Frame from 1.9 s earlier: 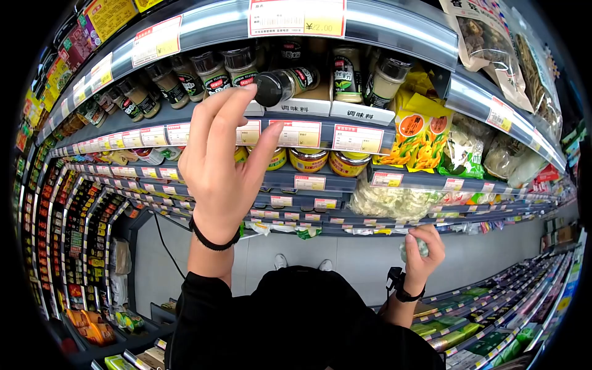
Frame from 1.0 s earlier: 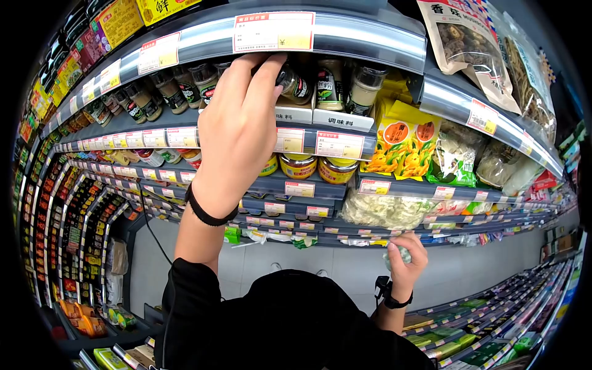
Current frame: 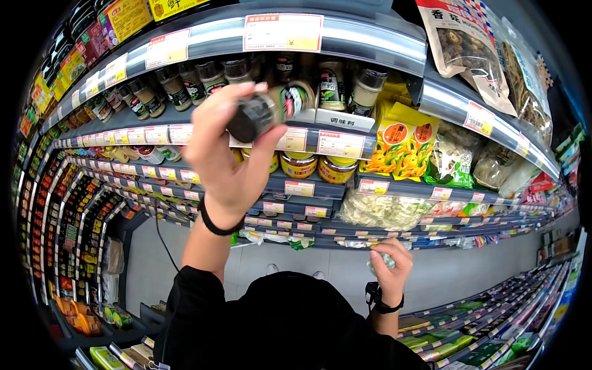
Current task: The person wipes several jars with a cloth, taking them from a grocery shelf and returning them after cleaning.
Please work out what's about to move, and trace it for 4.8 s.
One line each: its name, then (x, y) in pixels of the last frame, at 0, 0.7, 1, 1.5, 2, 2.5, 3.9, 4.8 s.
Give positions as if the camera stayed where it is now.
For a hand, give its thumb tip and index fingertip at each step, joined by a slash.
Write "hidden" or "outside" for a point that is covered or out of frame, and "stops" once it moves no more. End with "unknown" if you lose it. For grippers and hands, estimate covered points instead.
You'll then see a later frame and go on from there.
green and white cloth: (381, 264) (271, 204) (263, 226) (269, 208) (263, 252) (259, 228) (273, 259) (291, 251)
black-capped spice jar: (270, 110) (270, 232) (262, 227) (257, 225) (255, 211) (257, 215) (260, 219) (283, 242)
left hand: (284, 125)/(229, 92) (246, 205)/(263, 187) (245, 203)/(259, 189) (247, 198)/(272, 202) (238, 184)/(269, 187) (236, 186)/(268, 190) (232, 190)/(263, 195) (296, 260)/(291, 229)
right hand: (370, 251)/(373, 246) (263, 207)/(269, 190) (258, 230)/(256, 221) (258, 215)/(259, 194) (262, 259)/(256, 246) (255, 232)/(251, 219) (269, 261)/(260, 254) (287, 258)/(281, 240)

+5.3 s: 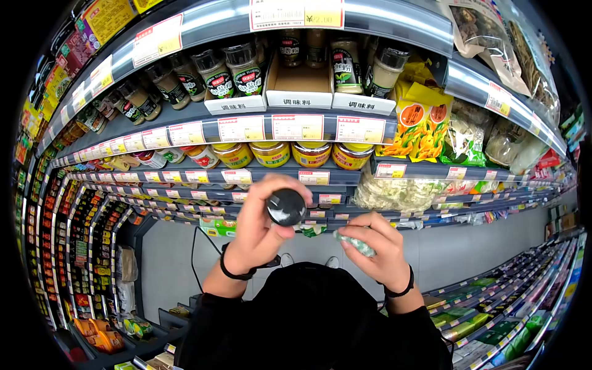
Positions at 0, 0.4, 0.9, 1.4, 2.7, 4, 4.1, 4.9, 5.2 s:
green and white cloth: (355, 243) (362, 249) (366, 250) (373, 239) (373, 244) (345, 275) stops
black-capped spice jar: (286, 208) (268, 120) (283, 83) (289, 83) (386, 201) (354, 243) (350, 244) (346, 246) (342, 242)
black-capped spice jar: (316, 49) (316, 49) (316, 49) (316, 49) hidden (318, 78) (316, 73) (314, 78) (311, 72)
left hand: (298, 238)/(292, 182) (279, 150)/(232, 79) (305, 98)/(270, 45) (309, 100)/(279, 49) (296, 51)/(319, 9) (314, 29)/(343, 4) (298, 41)/(328, 19) (329, 46)/(308, 11) (311, 56)/(321, 26)
right hand: (345, 240)/(343, 229) (352, 247)/(350, 235) (354, 247)/(352, 237) (354, 232)/(353, 222) (373, 232)/(368, 207) (340, 270)/(341, 242) (338, 270)/(339, 243) (340, 268)/(340, 245) (339, 265)/(338, 245)

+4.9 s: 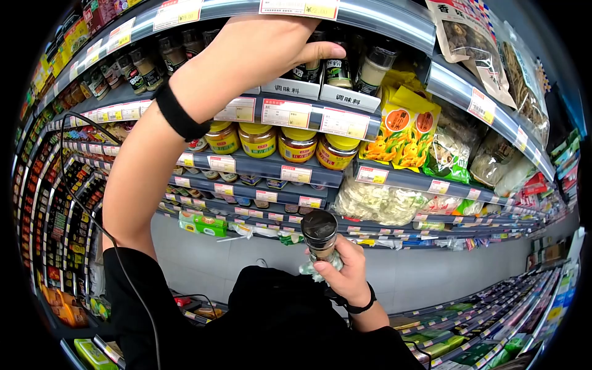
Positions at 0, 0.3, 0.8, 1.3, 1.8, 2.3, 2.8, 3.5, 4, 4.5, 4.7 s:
green and white cloth: (314, 267) (313, 266) (322, 264) (333, 262) (334, 259) (328, 258) (314, 260) (310, 241) (306, 238) (306, 216) (292, 212)
black-capped spice jar: (320, 238) (317, 234) (323, 232) (331, 232) (331, 229) (326, 228) (309, 229) (319, 208) (316, 205) (314, 169) (290, 167)
left hand: (325, 41)/(312, 10) (308, 47)/(321, 24) (328, 37)/(307, 25) (301, 33)/(283, 24) (273, 23)/(286, 10) (277, 18)/(298, 3) (261, 29)/(277, 17) (271, 31)/(283, 21) (260, 28)/(281, 13) (233, 107)/(259, 63) (274, 185)/(266, 121)
right hand: (311, 260)/(313, 238) (311, 257)/(312, 237) (316, 256)/(317, 236) (328, 254)/(327, 232) (329, 252)/(327, 233) (320, 255)/(321, 227) (304, 256)/(306, 226) (308, 233)/(307, 211) (305, 229)/(305, 203) (305, 201)/(302, 179) (284, 202)/(285, 175)

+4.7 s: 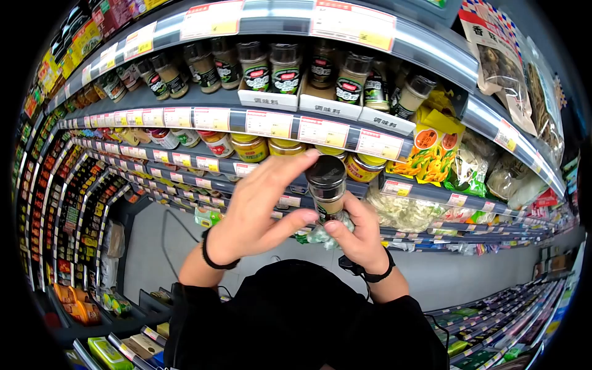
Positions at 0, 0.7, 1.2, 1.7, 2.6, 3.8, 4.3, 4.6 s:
green and white cloth: (327, 231) (337, 211) (341, 196) (361, 194) (372, 212) (381, 224) (377, 180) (360, 208)
black-capped spice jar: (327, 188) (312, 164) (317, 163) (314, 97) (323, 77) (320, 72) stops
black-capped spice jar: (352, 79) (352, 79) (352, 79) (352, 79) (352, 79) (354, 107) (323, 198) (329, 220)
left hand: (316, 211)/(313, 151) (313, 179)/(301, 123) (327, 181)/(322, 129) (320, 105)/(325, 76) (309, 74)/(326, 39) (351, 115)/(360, 73) (311, 169)/(326, 152) (314, 203)/(324, 189)
right hand: (321, 222)/(321, 194) (314, 207)/(331, 164) (318, 183)/(336, 151) (339, 176)/(359, 148) (356, 196)/(374, 169) (368, 209)/(383, 183) (351, 179)/(370, 156) (340, 203)/(346, 191)

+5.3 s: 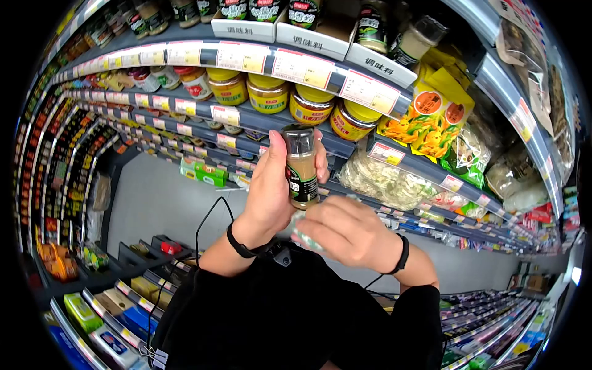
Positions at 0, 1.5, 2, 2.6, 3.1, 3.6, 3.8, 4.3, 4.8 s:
green and white cloth: (309, 233) (279, 187) (281, 169) (280, 164) (316, 214) (317, 213) (329, 201) (370, 57) (356, 36)
black-capped spice jar: (302, 167) (260, 174) (253, 154) (277, 138) (255, 141) (278, 134) (295, 77) (359, 3) outside
left hand: (267, 126)/(321, 131) (234, 126)/(282, 125) (210, 119)/(245, 93) (262, 131)/(280, 98) (233, 116)/(256, 76) (251, 84)/(288, 58) (291, 77)/outside (353, 20)/outside (343, 5)/outside
right hand: (310, 232)/(304, 219) (266, 187)/(260, 167) (267, 172)/(265, 155) (282, 175)/(265, 153) (296, 212)/(290, 203) (307, 209)/(294, 204) (314, 191)/(327, 188) (340, 37)/(370, 8) (338, 21)/(368, 17)

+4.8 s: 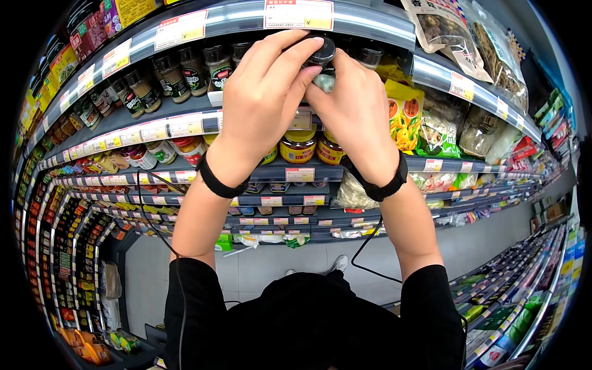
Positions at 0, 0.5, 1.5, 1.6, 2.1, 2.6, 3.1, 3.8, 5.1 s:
green and white cloth: (323, 83) (318, 81) (417, 179) (421, 181) (425, 175) (414, 160) (400, 158) (391, 148) (431, 163)
black-capped spice jar: (319, 55) (314, 56) hidden hidden hidden hidden (339, 64) stops
spice jar with green-black label: (332, 70) (332, 70) (332, 70) (332, 70) (332, 70) (332, 70) (326, 68) (324, 79) (405, 154)
left hand: (311, 66)/(317, 38) (303, 58)/(307, 32) (333, 52)/(348, 28) (323, 54)/(334, 35) (339, 35)/(339, 26) (348, 54)/(346, 41) (343, 71)/(346, 47) (345, 89)/(338, 61) (380, 71)/(374, 39)
right hand: (308, 76)/(327, 66) (308, 74)/(324, 66) (404, 169)/(410, 148) (408, 170)/(412, 151) (411, 168)/(413, 154) (400, 155)/(401, 141) (385, 151)/(387, 134) (373, 142)/(376, 120) (405, 159)/(416, 136)

